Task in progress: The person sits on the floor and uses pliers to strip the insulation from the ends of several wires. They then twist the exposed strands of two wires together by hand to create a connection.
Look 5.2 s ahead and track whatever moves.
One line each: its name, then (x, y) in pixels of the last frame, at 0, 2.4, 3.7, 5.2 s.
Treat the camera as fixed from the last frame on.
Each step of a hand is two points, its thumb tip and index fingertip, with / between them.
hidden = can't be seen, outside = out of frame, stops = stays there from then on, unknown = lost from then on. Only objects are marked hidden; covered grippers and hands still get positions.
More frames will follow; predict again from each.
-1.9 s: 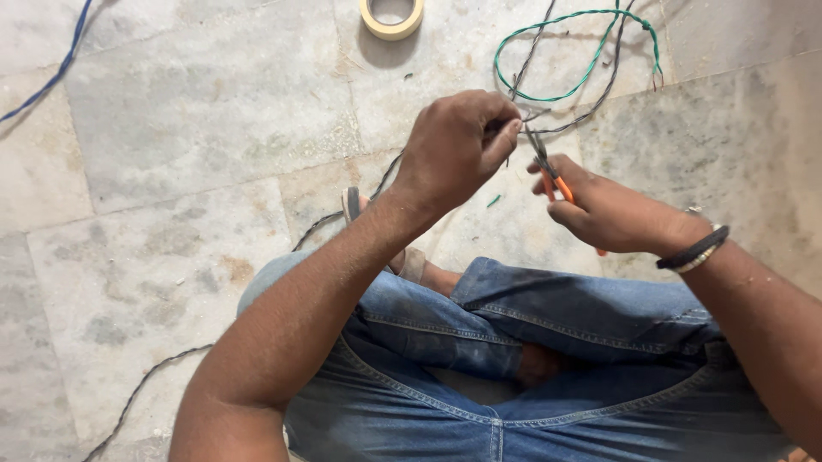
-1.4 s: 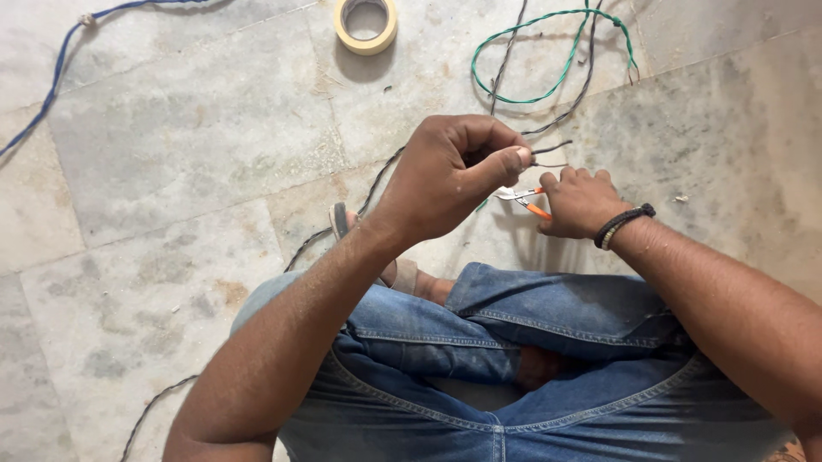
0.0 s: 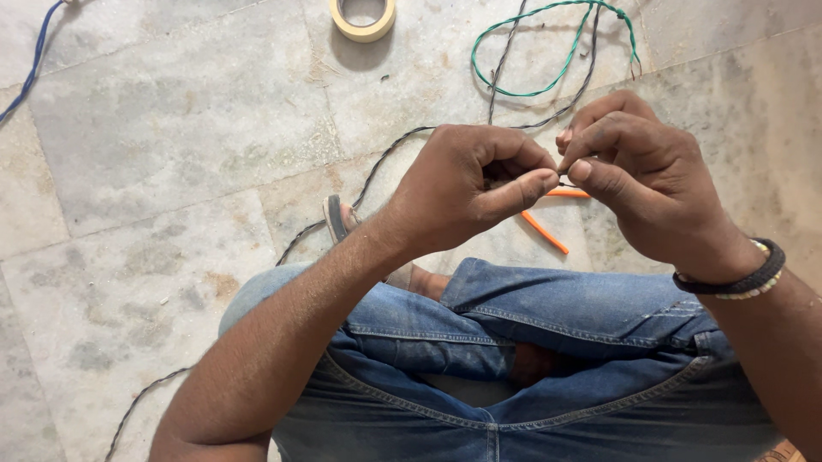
orange-handled pliers: (537, 216) hidden (585, 132) (577, 142)
black twisted wire: (546, 122) (476, 154) (546, 128) (534, 134)
left hand: (553, 183)/(548, 175) (483, 82)/(484, 67) (539, 93)/(523, 95) (532, 89)/(514, 96)

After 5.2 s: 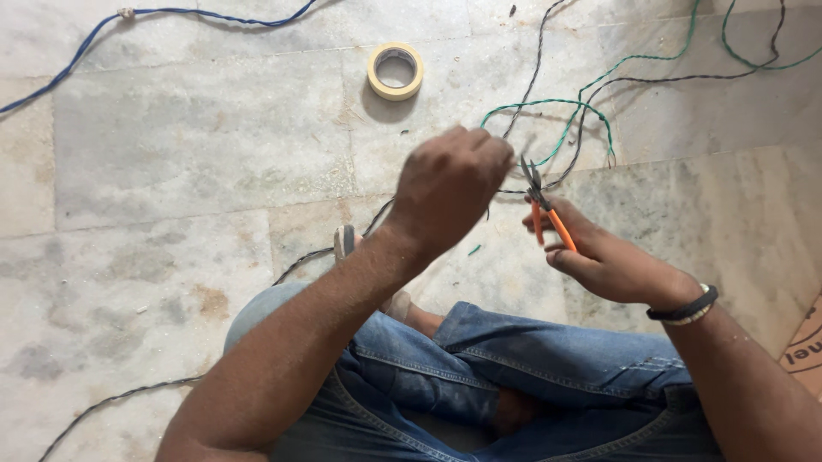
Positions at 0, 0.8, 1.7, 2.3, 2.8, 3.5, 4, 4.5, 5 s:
orange-handled pliers: (542, 205) (527, 265) stops
black twisted wire: (514, 193) (555, 173) (552, 175) (549, 175) (553, 180) (563, 185) (569, 163) (563, 165) (572, 160)
green twisted wire: (539, 101) (539, 101) (539, 101) (539, 101) (539, 101) (539, 101) (539, 101) (535, 93) (559, 104)
left hand: (515, 158)/(500, 161) (559, 225)/(557, 229) (554, 236)/(555, 227) (552, 233)/(551, 224) (542, 225)/(539, 218) (513, 152)/(508, 154) (508, 168)/(503, 165) (509, 160)/(506, 160) (551, 191)/(556, 191)
right hand: (550, 255)/(531, 205) (594, 231)/(584, 216) (588, 217)/(589, 243) (596, 212)/(595, 249) (636, 200)/(628, 242) (600, 189)/(600, 181) (619, 154)/(599, 139) (590, 142)/(592, 138) (591, 191)/(584, 185)

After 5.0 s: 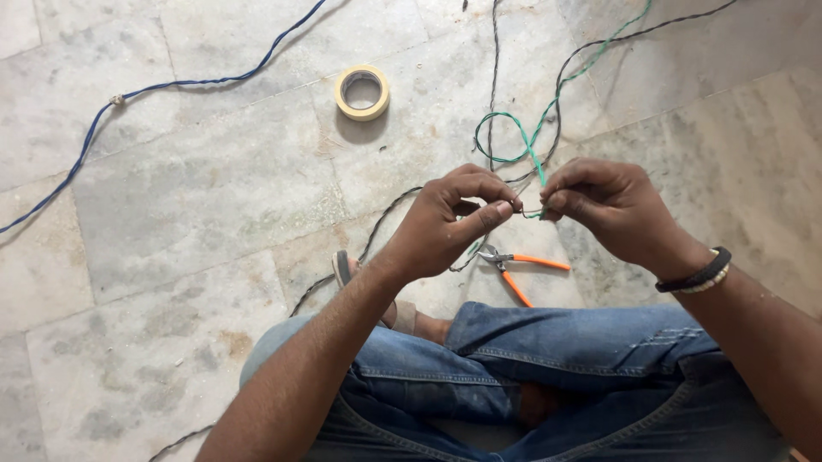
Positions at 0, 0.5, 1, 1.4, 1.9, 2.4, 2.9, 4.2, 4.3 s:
green twisted wire: (514, 119) (507, 133) (501, 139) (503, 140) (503, 138) (506, 140) (506, 144) stops
left hand: (504, 210)/(513, 208) (515, 233)/(522, 232) (520, 241)/(520, 239) (517, 251)/(512, 250) (526, 244)/(513, 238) (518, 229)/(512, 238) (519, 222)/(516, 237) (518, 241)/(521, 219) (524, 238)/(523, 213)
right hand: (552, 200)/(545, 195) (539, 230)/(534, 223) (537, 236)/(534, 223) (531, 246)/(528, 238) (529, 239)/(525, 232) (530, 238)/(529, 229) (537, 229)/(540, 219) (537, 221)/(539, 213) (538, 218)/(540, 210)

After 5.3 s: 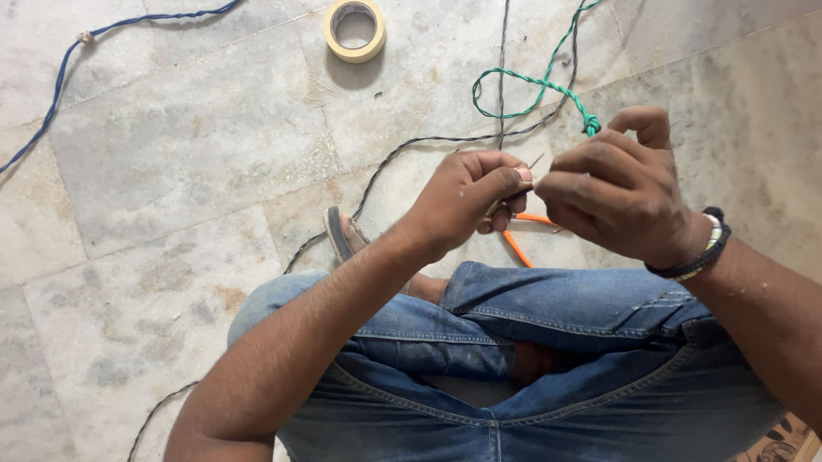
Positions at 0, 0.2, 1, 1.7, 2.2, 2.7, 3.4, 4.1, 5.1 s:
green twisted wire: (524, 77) (519, 85) (522, 85) (515, 93) (519, 96) (532, 94) (519, 108) (533, 100) (517, 117)
left hand: (526, 172)/(528, 189) (522, 170)/(520, 184) (537, 181)/(534, 160) (533, 177)/(531, 164) (527, 189)/(538, 163) (532, 186)/(526, 183) (536, 204)/(552, 180) (539, 199)/(538, 178) (548, 200)/(554, 175)
right hand: (534, 191)/(545, 189) (544, 190)/(549, 182) (546, 181)/(556, 167) (563, 168)/(553, 158) (550, 192)/(552, 177) (539, 189)/(553, 182) (554, 181)/(538, 209) (550, 184)/(543, 189) (555, 176)/(546, 183)

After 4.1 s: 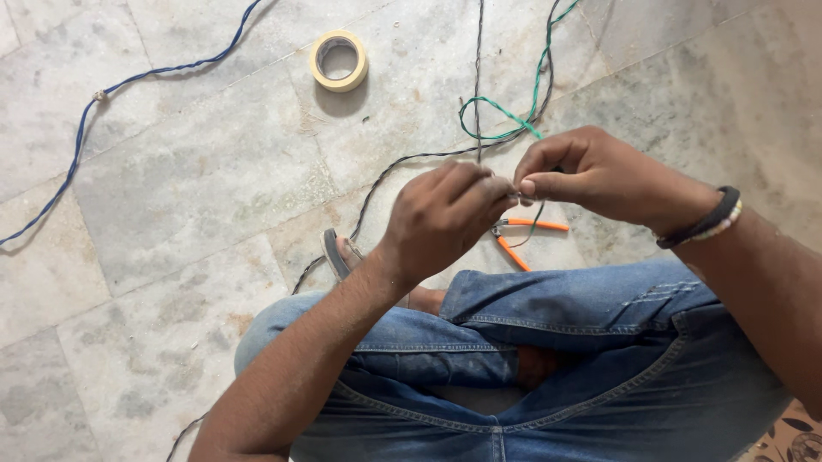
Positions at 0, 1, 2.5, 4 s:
green twisted wire: (500, 109) (487, 126) (487, 141) (502, 109)
left hand: (512, 204)/(508, 184) (519, 205)/(520, 181) (515, 212)/(515, 197) (513, 190)/(517, 202)

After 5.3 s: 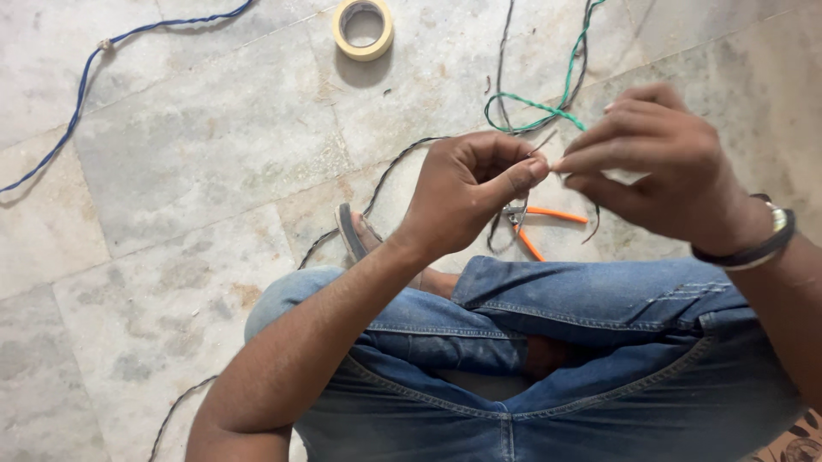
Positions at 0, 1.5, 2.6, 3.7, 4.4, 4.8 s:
black twisted wire: (527, 130) (537, 126) (544, 131) (534, 135) stops
green twisted wire: (532, 104) (531, 114) (537, 102) (539, 88) (535, 93) (521, 107)
left hand: (540, 171)/(541, 167) (544, 196)/(550, 174) (541, 174)/(536, 159) (538, 170)/(533, 152) (525, 166)/(529, 163) (540, 181)/(535, 163)
right hand: (567, 187)/(565, 171) (564, 192)/(558, 183) (553, 170)/(548, 153) (549, 160)/(550, 148) (545, 170)/(541, 154) (550, 169)/(539, 173)

